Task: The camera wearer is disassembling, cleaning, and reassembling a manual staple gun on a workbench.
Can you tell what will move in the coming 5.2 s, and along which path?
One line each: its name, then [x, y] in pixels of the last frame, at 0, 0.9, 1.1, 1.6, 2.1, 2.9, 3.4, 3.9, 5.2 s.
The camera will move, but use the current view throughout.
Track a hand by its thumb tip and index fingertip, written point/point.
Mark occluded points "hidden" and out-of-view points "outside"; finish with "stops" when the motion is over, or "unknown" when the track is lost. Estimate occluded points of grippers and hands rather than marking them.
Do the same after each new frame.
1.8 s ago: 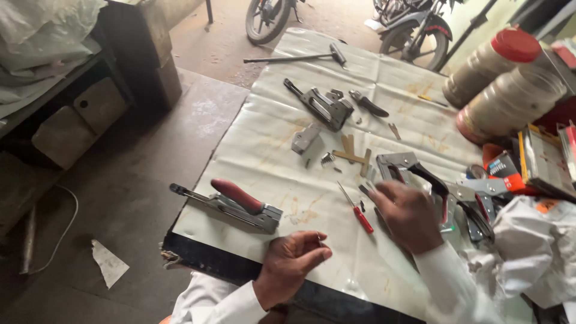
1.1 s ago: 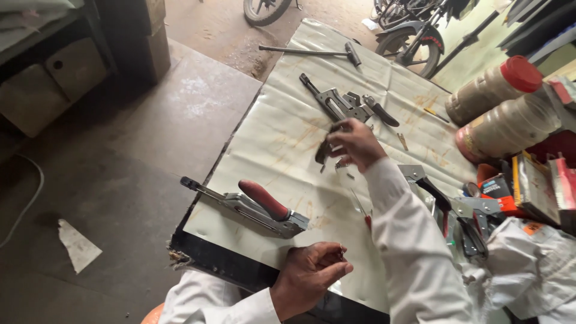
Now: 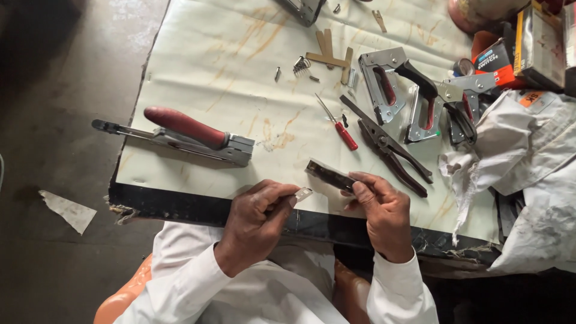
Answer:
silver metal staple gun cover: [331, 176] [339, 165] [341, 162] [331, 161] [332, 162] [332, 164] [334, 160] [332, 159] [334, 183]
small flat metal striker plate: [302, 193] [370, 196] [358, 192] [355, 183] [339, 179] [347, 179] [350, 182] [348, 181] hidden
left hand: [293, 201]/[299, 193] [332, 190]/[322, 166] [321, 169]/[326, 151] [312, 168]/[320, 159] [310, 168]/[311, 159] [306, 171]/[309, 166] [303, 170]/[310, 164] [300, 169]/[308, 161] [302, 179]/[311, 168]
right hand: [357, 185]/[350, 176] [380, 212]/[377, 204] [376, 207]/[377, 199] [374, 193]/[369, 184] [359, 190]/[356, 181] [358, 188]/[359, 174] [363, 190]/[365, 180] [369, 182]/[366, 178] [355, 192]/[349, 199]

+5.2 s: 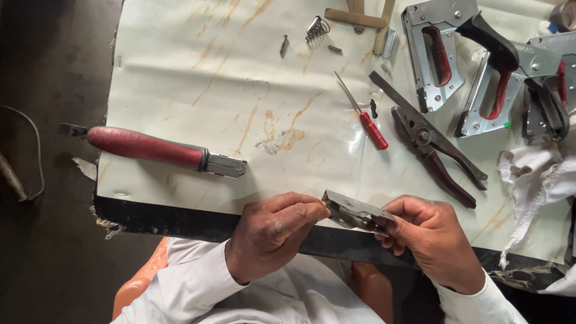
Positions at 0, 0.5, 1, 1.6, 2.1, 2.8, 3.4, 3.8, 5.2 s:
silver metal staple gun cover: [357, 212] [360, 216] [354, 227] [332, 211] [307, 212] [305, 215] [298, 217] [299, 215] [299, 211]
small red screwdriver: [366, 120] [366, 120] [366, 120] [366, 120] [372, 132] [324, 249] [313, 259] [316, 261] [315, 252]
left hand: [314, 216]/[325, 209] [318, 222]/[328, 217] [312, 219]/[329, 200] [296, 232]/[305, 204] [293, 241]/[283, 213] [293, 245]/[279, 230] [289, 247]/[273, 232] [290, 248]/[276, 229] [288, 243]/[274, 231]
right hand: [385, 219]/[376, 223] [385, 219]/[380, 223] [384, 228]/[379, 233] [368, 197]/[355, 197] [376, 153]/[386, 148] [328, 261]/[351, 252] [315, 272]/[340, 265] [318, 274]/[346, 267] [317, 263]/[340, 259]

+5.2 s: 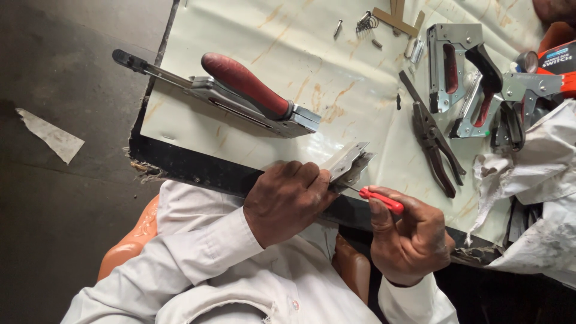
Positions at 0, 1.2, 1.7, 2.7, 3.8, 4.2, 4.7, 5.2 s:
small red screwdriver: [371, 195] [387, 178] [384, 180] [386, 183] [397, 178] [394, 181] [385, 183] [396, 176]
right hand: [377, 203]/[397, 198] [394, 183]/[416, 179] [390, 186]/[413, 184] [392, 189]/[413, 186] [403, 181]/[423, 181] [400, 185]/[420, 183] [392, 190]/[412, 186] [404, 180]/[422, 180]

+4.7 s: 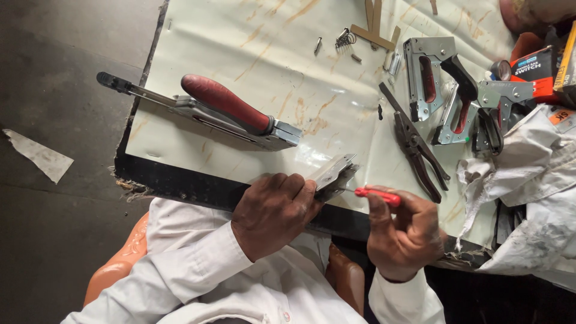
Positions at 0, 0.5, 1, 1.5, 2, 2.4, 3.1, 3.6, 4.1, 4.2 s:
silver metal staple gun cover: [333, 176] [334, 176] [336, 177] [335, 177] [336, 177] [337, 176] [354, 181] [380, 188] [390, 198] [390, 199]
small red screwdriver: [367, 193] [378, 186] [368, 196] [374, 189] [370, 195] [377, 191] [374, 171] [372, 160] [380, 165] [382, 165]
left hand: [317, 205]/[308, 189] [318, 205]/[310, 185] [318, 204]/[310, 188] [318, 205]/[310, 187] [318, 204]/[311, 186] [319, 205]/[311, 186] [316, 200]/[315, 188] [317, 195]/[322, 176] stops
right hand: [374, 200]/[393, 195] [385, 190]/[403, 189] [376, 203]/[395, 199] [380, 195]/[399, 193] [380, 199]/[397, 197] [386, 196]/[403, 195] [394, 140]/[388, 127] [366, 170]/[365, 165] [371, 177]/[372, 179] [372, 176]/[372, 179]

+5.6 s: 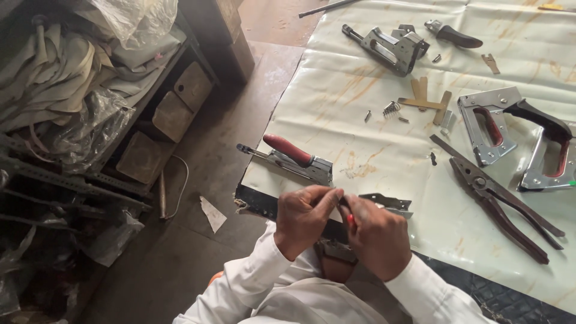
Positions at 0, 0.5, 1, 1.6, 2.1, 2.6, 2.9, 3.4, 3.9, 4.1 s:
red-handled staple gun: [292, 160] [304, 157] [309, 158] [307, 159] [302, 159] [302, 161] [304, 166] [311, 172] [300, 169] [298, 169]
small red screwdriver: [349, 217] [353, 180] [355, 176] [354, 182] hidden hidden hidden [343, 186] stops
left hand: [339, 191]/[337, 189] [321, 171]/[330, 148] [329, 176]/[335, 155] [318, 174]/[319, 156] [309, 172]/[314, 153] [308, 176]/[313, 154] [311, 179]/[318, 162] [321, 185]/[327, 169] [297, 170]/[306, 153] [294, 175]/[306, 164]
right hand: [348, 216]/[347, 196] [342, 181]/[345, 173] [343, 179]/[344, 173] [336, 185]/[337, 177] [335, 184]/[334, 172] [334, 181]/[334, 177] [330, 186]/[342, 190] [333, 189]/[338, 189] [330, 192]/[336, 190] [331, 194]/[338, 192]

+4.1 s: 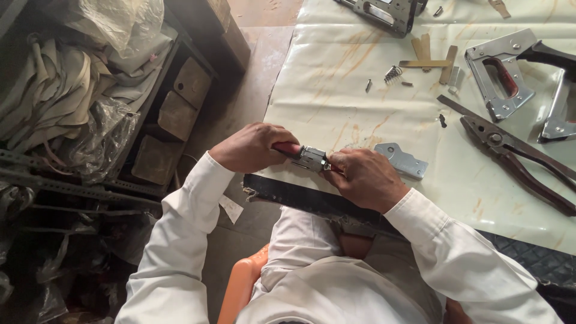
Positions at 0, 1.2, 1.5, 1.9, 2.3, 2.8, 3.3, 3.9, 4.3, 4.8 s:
red-handled staple gun: [292, 153] [293, 151] [293, 152] [300, 153] [301, 146] [281, 119] [273, 105] [270, 106] [272, 102] [281, 101]
left hand: [286, 159]/[296, 146] [288, 161]/[298, 145] [285, 162]/[296, 148] [303, 164]/[309, 153] [309, 159]/[307, 142] [293, 107]/[286, 99] [275, 94]/[274, 87] [276, 97]/[271, 96] [262, 99]/[263, 80] [270, 100]/[270, 79]
right hand: [325, 174]/[333, 171] [323, 173]/[331, 168] [321, 170]/[332, 168] [319, 169]/[323, 163] [314, 158]/[319, 154] [299, 105]/[312, 101] [283, 97]/[280, 68] [260, 82]/[264, 80] [332, 49]/[331, 33] [310, 119]/[311, 94]

